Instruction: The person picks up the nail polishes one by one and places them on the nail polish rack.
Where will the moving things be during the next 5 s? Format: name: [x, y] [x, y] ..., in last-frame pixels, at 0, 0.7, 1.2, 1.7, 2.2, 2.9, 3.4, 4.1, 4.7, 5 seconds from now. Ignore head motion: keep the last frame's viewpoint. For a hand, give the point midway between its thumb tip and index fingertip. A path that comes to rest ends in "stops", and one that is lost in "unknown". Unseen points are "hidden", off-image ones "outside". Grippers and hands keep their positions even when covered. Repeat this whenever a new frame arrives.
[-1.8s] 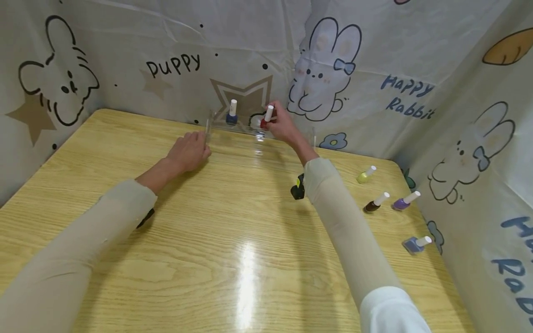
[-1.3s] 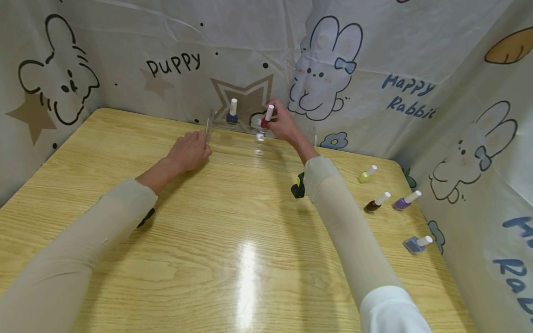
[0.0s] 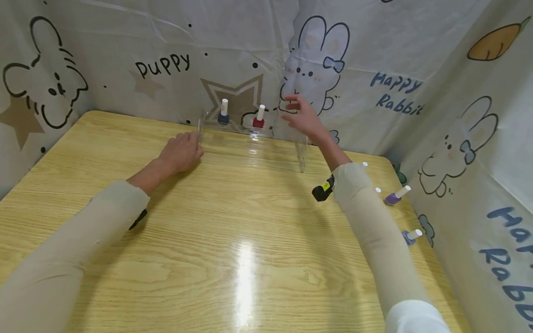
right hand: [283, 108] [320, 124] [346, 139] [369, 157] [381, 174] [377, 188] [370, 192] [367, 193] [363, 195] [360, 196]

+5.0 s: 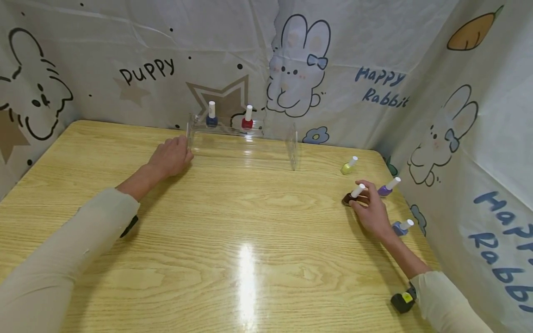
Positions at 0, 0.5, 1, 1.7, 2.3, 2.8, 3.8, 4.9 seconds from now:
dark brown nail polish bottle: [352, 195] [354, 194] [348, 184] [334, 164] [324, 141] [304, 127] [286, 116] [281, 119]
right hand: [351, 191] [352, 190] [345, 180] [332, 161] [321, 138] [301, 124] [285, 114] [279, 117]

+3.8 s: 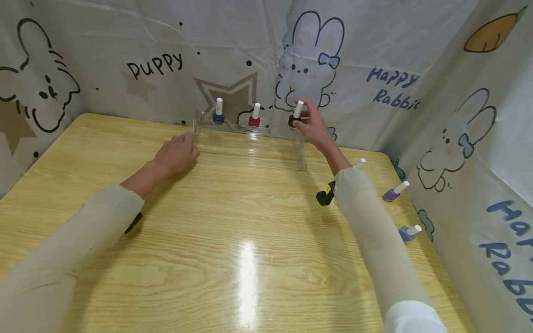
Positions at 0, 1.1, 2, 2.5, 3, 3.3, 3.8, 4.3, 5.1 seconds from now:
right hand: [293, 113] [287, 116] [286, 117] [286, 118] [287, 119] [287, 120] [291, 119] [307, 117] [346, 117]

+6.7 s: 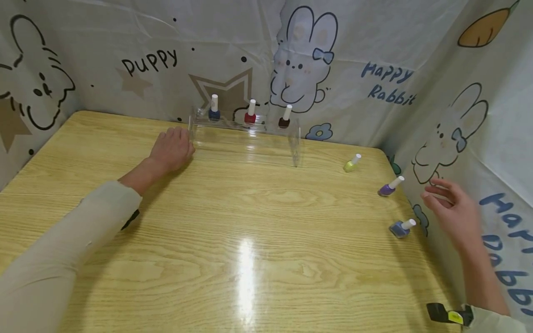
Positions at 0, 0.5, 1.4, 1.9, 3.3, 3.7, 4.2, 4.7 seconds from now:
light blue nail polish bottle: [401, 228] [401, 228] [401, 227] [401, 226] [366, 177] [352, 166] [331, 152] [310, 140]
right hand: [421, 186] [411, 203] [400, 221] [401, 221] [367, 174] [353, 163] [333, 148] [312, 137]

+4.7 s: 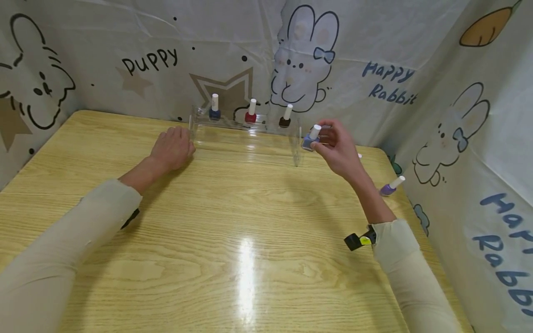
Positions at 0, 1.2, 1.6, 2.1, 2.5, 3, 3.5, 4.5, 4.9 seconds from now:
light blue nail polish bottle: [311, 140] [258, 120] [247, 119] [236, 121] [226, 123] [219, 122] [216, 124] [213, 127] [212, 128]
right hand: [313, 136] [261, 119] [249, 118] [238, 119] [227, 120] [221, 119] [218, 120] [216, 124] [215, 125]

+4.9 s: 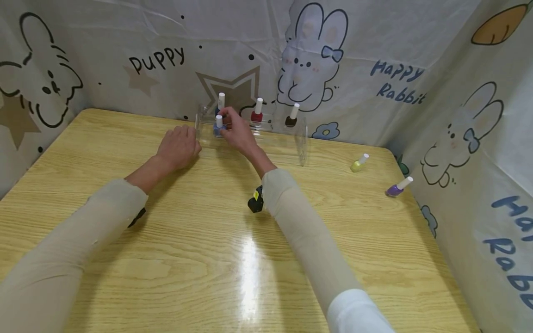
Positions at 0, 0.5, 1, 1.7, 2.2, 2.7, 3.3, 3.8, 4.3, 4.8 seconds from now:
right hand: [221, 124] [220, 126] [221, 126] [222, 127] [235, 126] [261, 127] [309, 132] [353, 131] [390, 138] [415, 152]

